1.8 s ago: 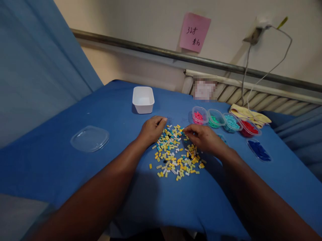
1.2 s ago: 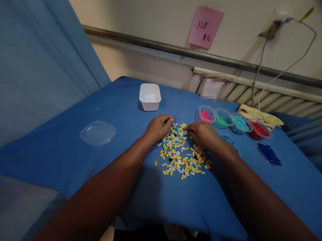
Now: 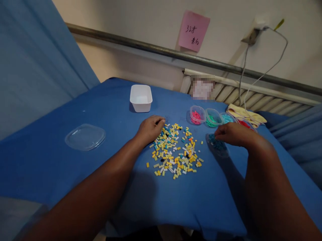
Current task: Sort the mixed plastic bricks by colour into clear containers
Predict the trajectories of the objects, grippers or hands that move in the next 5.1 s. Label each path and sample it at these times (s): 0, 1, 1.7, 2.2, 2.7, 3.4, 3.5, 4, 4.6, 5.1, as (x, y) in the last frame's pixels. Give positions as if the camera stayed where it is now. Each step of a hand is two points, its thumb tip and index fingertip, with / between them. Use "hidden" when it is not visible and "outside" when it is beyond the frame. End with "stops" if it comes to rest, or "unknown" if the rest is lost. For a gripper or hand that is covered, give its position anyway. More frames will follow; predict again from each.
right hand: (219, 137)/(218, 139) (192, 131)/(187, 128) (187, 131)/(186, 130) (216, 138)/(214, 137) (191, 138)/(192, 139) (187, 141)/(182, 141) (191, 140)/(186, 140) (219, 138)/(219, 141) (186, 156)/(184, 161) (180, 137)/(177, 136)

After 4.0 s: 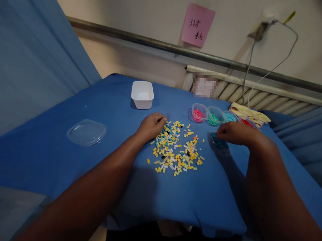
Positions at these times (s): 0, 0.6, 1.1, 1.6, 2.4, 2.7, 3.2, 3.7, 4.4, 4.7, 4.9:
left hand: (166, 119)/(166, 124) (166, 120)/(167, 123) (166, 120)/(167, 123) (166, 120)/(167, 124) (168, 124)/(171, 124) (168, 133)/(176, 130) (169, 135)/(173, 135) (178, 138)/(180, 137) (178, 126)/(176, 127) (172, 137)/(173, 139) (171, 140)/(172, 143)
right hand: (220, 136)/(220, 139) (186, 154)/(184, 159) (181, 135)/(177, 134) (177, 134)/(173, 136) (210, 133)/(208, 129) (221, 138)/(219, 133) (208, 142)/(203, 140) (193, 147)/(189, 142) (224, 141)/(220, 141) (226, 142)/(223, 141) (217, 140)/(213, 138)

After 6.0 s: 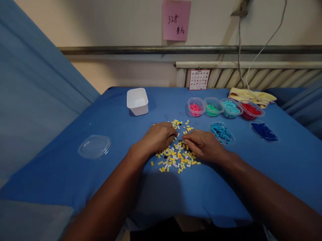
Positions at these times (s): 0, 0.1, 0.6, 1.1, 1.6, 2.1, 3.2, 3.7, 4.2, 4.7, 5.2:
left hand: (173, 136)/(177, 136) (173, 136)/(176, 137) (185, 134)/(185, 133) (192, 134)/(189, 122) (163, 127)/(162, 128) (159, 135)/(165, 136) (155, 141)/(159, 143) (151, 139)/(158, 140) (151, 140)/(154, 140) (161, 141)/(165, 143) (190, 139)/(191, 137)
right hand: (186, 142)/(182, 140) (187, 140)/(182, 139) (187, 136)/(185, 133) (188, 138)/(185, 139) (226, 135)/(220, 133) (213, 137)/(208, 135) (203, 145)/(200, 146) (202, 146)/(198, 147) (202, 147)/(199, 148) (199, 148)/(196, 150) (189, 141)/(187, 140)

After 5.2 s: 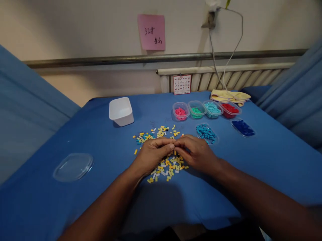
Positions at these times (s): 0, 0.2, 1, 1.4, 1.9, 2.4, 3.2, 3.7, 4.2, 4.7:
left hand: (176, 147)/(177, 144) (175, 146)/(173, 133) (145, 160)/(145, 160) (144, 161)/(147, 158) (145, 158)/(142, 162) (178, 146)/(175, 147) (149, 148)/(153, 149) (146, 152)/(150, 152) (156, 157)/(157, 161) (175, 153)/(171, 153)
right hand: (175, 149)/(173, 148) (175, 151)/(170, 148) (208, 136)/(208, 135) (191, 146)/(191, 147) (187, 153)/(186, 154) (175, 152)/(171, 148) (205, 133)/(204, 129) (187, 151)/(186, 153) (185, 153)/(184, 155) (176, 158)/(173, 154)

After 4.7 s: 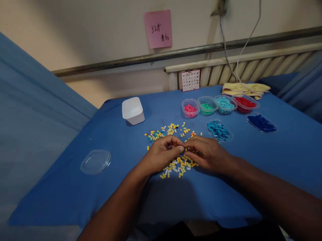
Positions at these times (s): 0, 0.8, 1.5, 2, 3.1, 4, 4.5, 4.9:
small blue brick: hidden hidden hidden hidden hidden (156, 133) (179, 137) (190, 143)
left hand: (186, 149)/(182, 148) (150, 127)/(149, 124) (153, 142)/(152, 142) (166, 140)/(163, 143) (157, 130)/(159, 129) (153, 139)/(159, 131) (179, 139)/(177, 134) (192, 144)/(188, 136)
right hand: (187, 154)/(183, 150) (216, 124)/(212, 122) (209, 129)/(205, 129) (193, 144)/(188, 140) (218, 129)/(217, 125) (202, 141)/(200, 142) (193, 145)/(187, 140) (193, 145)/(186, 144)

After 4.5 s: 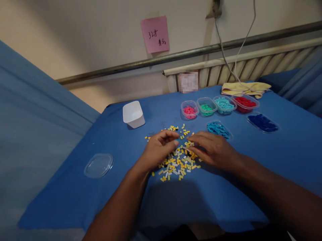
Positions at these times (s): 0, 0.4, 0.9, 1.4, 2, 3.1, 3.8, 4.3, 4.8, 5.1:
small blue brick: (179, 139) (190, 145) hidden hidden hidden hidden hidden hidden hidden hidden
left hand: (178, 141)/(177, 136) (191, 146)/(188, 139) (158, 136)/(161, 136) (163, 133)/(165, 133) (162, 135)/(165, 135) (157, 140)/(159, 138) (190, 142)/(187, 141) (158, 122)/(156, 122) (164, 138)/(167, 139) (168, 139)/(168, 141)
right hand: (192, 148)/(187, 143) (192, 147)/(186, 147) (221, 130)/(220, 128) (214, 130)/(213, 130) (205, 137)/(204, 139) (191, 150)/(191, 152) (190, 146)/(187, 146) (225, 125)/(223, 127) (224, 132)/(223, 134) (221, 127)/(221, 128)

